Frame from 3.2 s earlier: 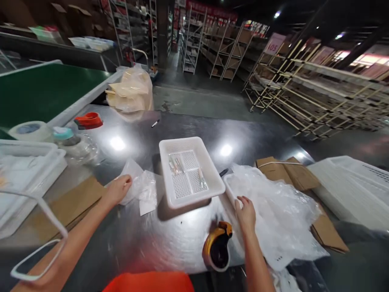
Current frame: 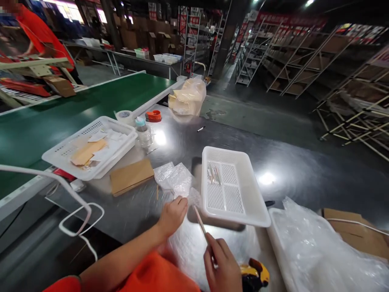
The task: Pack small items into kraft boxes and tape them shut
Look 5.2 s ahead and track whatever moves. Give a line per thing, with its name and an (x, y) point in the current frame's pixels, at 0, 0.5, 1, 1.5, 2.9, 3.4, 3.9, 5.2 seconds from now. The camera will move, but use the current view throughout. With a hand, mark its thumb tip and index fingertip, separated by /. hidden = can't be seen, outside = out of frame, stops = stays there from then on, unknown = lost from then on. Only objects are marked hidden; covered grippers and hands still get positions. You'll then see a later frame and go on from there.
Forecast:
clear bubble wrap pouch: (187, 203) (189, 216) (196, 222) (179, 198) (183, 179) hidden hidden hidden
clear bubble wrap pouch: hidden hidden hidden hidden (220, 234) (169, 177) (175, 203) (195, 216)
slim wrapped pen-like item: (201, 222) (200, 236) (202, 237) hidden hidden hidden hidden hidden
slim wrapped pen-like item: hidden hidden hidden hidden hidden (219, 176) (226, 183) (199, 228)
left hand: (184, 204)/(186, 208) (187, 211)/(187, 214) (200, 245)/(202, 250) (175, 188)/(176, 190) (204, 225)/(202, 224) (163, 180)/(152, 189) (174, 201)/(171, 203) (196, 240)/(197, 247)
right hand: (209, 247)/(204, 233) (211, 261)/(205, 248) (201, 240)/(196, 241) (227, 241)/(221, 234) (245, 234)/(249, 234) (223, 193)/(220, 189) (226, 190)/(224, 189) (199, 235)/(197, 233)

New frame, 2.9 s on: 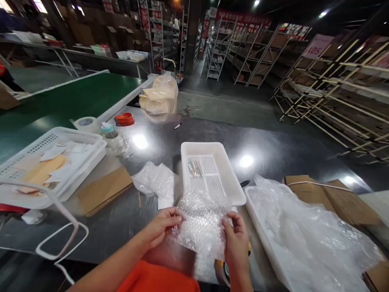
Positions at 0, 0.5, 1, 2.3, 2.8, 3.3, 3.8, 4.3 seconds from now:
clear bubble wrap pouch: (201, 223) (145, 181) (158, 206) (177, 212) (166, 236) (169, 233) (156, 176) (153, 178)
slim wrapped pen-like item: hidden (199, 169) (206, 173) (180, 224) hidden hidden hidden hidden
left hand: (184, 219)/(183, 219) (138, 185)/(127, 198) (156, 203)/(153, 207) (180, 236)/(183, 242) (166, 215)/(164, 219) (173, 226)/(166, 225) (154, 171)/(151, 168) (166, 217)/(173, 215)
right hand: (223, 216)/(227, 215) (204, 184)/(201, 181) (207, 180)/(205, 179) (181, 230)/(181, 229) (180, 232)/(181, 225) (171, 241)/(173, 228) (285, 245)/(284, 239) unknown

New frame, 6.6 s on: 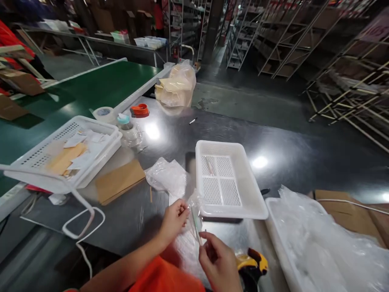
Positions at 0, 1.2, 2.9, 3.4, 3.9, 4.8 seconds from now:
clear bubble wrap pouch: (191, 219) (192, 238) (165, 175) stops
clear bubble wrap pouch: hidden hidden hidden hidden (343, 283) (196, 240)
slim wrapped pen-like item: (196, 224) (199, 248) hidden hidden hidden hidden
left hand: (190, 210)/(187, 213) (188, 232)/(180, 234) (161, 163)/(161, 157) (171, 205)/(177, 197) (174, 221)/(180, 217) (186, 220)/(183, 218)
right hand: (198, 246)/(196, 237) (199, 233)/(197, 241) (301, 274)/(294, 265) (319, 283)/(321, 284) outside (220, 249)/(224, 239)

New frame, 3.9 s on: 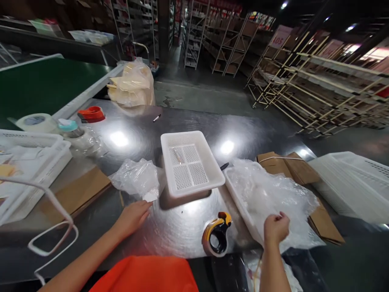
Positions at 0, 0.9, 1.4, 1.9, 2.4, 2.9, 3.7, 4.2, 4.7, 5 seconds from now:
clear bubble wrap pouch: (270, 207) (166, 216) (130, 212) (93, 208) (147, 207) (163, 205) (148, 220) (143, 219) (140, 222) (139, 221)
slim wrapped pen-like item: (178, 156) (178, 156) (178, 156) (178, 155) (149, 207) (164, 210) hidden hidden hidden hidden
left hand: (147, 211)/(153, 207) (153, 203)/(152, 203) unknown
right hand: (273, 216)/(277, 212) (185, 215)/(189, 206) (180, 175)/(178, 172) (180, 161)/(179, 160) (156, 222)/(157, 210) (165, 213)/(168, 211) (153, 215)/(155, 217) (151, 220)/(153, 223) (146, 217)/(147, 220) (151, 210)/(154, 218)

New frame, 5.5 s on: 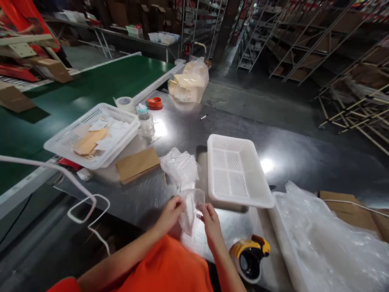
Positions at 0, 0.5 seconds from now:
clear bubble wrap pouch: (191, 210) (174, 189)
left hand: (188, 202)/(183, 208) (173, 199)/(177, 200)
right hand: (201, 203)/(199, 209) (178, 176)/(181, 178)

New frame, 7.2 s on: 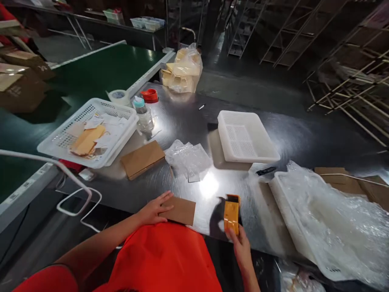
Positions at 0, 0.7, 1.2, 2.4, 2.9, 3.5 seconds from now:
small kraft box: (178, 210) (169, 210) (170, 214) (173, 212) (173, 211) (174, 214)
yellow tape dispenser: (232, 215) (183, 209) (181, 209) (189, 210) (185, 210) (181, 209)
left hand: (168, 221)/(175, 208) (162, 214)/(166, 203) (167, 194)/(168, 200) (164, 202)/(167, 202) (164, 208)/(165, 201) (174, 223)/(173, 192)
right hand: (231, 226)/(230, 222) (194, 207)/(202, 217) (193, 206)/(200, 216) (195, 205)/(207, 214) unknown

